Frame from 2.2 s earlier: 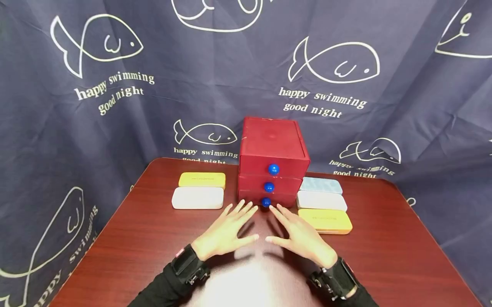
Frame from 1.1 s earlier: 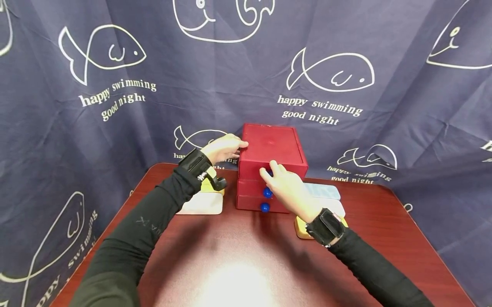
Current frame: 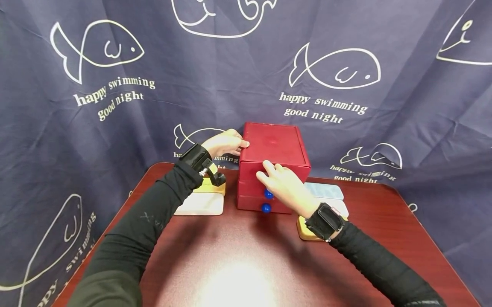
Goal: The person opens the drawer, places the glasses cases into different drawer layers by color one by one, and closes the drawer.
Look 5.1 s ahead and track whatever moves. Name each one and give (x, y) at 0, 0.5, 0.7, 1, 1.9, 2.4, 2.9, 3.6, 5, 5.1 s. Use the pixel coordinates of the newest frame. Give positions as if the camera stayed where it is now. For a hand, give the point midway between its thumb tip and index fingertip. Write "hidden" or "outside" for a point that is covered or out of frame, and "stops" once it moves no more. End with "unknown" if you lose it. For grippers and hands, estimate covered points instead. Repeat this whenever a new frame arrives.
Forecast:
red drawer with blue knob: (274, 173) (275, 178) (276, 181) (276, 184) (278, 196) (278, 202) stops
right hand: (262, 181) (261, 189) (262, 197) (265, 201) (271, 220) (270, 235) (269, 245) (266, 242) (305, 220) (313, 213)

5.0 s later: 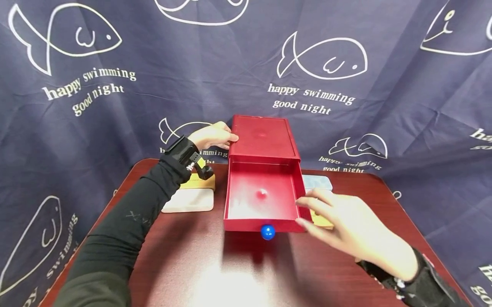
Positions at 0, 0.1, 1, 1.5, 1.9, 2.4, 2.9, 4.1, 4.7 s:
yellow glasses case: (319, 217) (319, 217) (319, 217) (318, 217) (318, 217) (317, 221) (316, 221) (317, 219) (327, 196)
right hand: (296, 215) (304, 208) (315, 210) (315, 222) (314, 226) (312, 229) (313, 231) (317, 226) (329, 202)

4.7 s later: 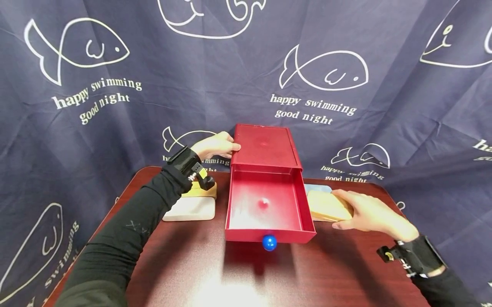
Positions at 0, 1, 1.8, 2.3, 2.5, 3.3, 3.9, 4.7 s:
yellow glasses case: (329, 206) (319, 166) (286, 180) (275, 184) (270, 188) (266, 188) stops
right hand: (332, 211) (322, 171) (289, 185) (277, 192) (273, 194) (267, 196) (270, 197) (268, 193)

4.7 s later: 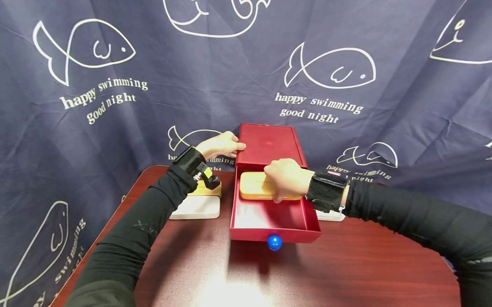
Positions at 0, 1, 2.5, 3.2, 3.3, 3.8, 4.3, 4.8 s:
left hand: (242, 150) (242, 149) (237, 142) (215, 132) (211, 139) (191, 162) (183, 184) (183, 189)
right hand: (273, 193) (272, 194) (286, 152) (299, 150) (297, 151) stops

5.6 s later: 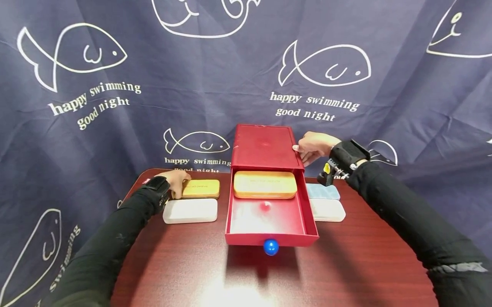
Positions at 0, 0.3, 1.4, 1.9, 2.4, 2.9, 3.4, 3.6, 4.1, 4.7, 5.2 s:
yellow glasses case: (196, 188) (196, 188) (194, 184) (193, 180) (194, 162) (205, 148) (224, 156) (228, 162) (240, 181) (254, 202) (261, 206)
left hand: (179, 190) (182, 194) (177, 190) (179, 187) (183, 168) (193, 155) (215, 160) (217, 168) (226, 185) (239, 205) (250, 211)

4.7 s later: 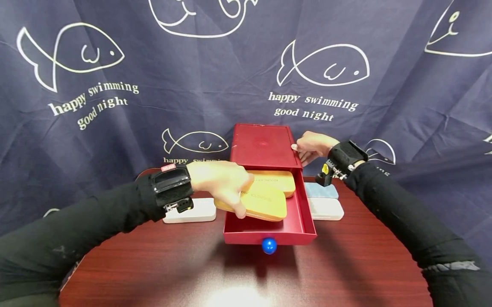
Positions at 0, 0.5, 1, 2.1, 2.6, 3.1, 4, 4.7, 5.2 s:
yellow glasses case: (251, 201) (258, 205) (264, 208) stops
left hand: (237, 205) (248, 210) (258, 211) (253, 216) (255, 215) (256, 217) (257, 221) (271, 204) (293, 235)

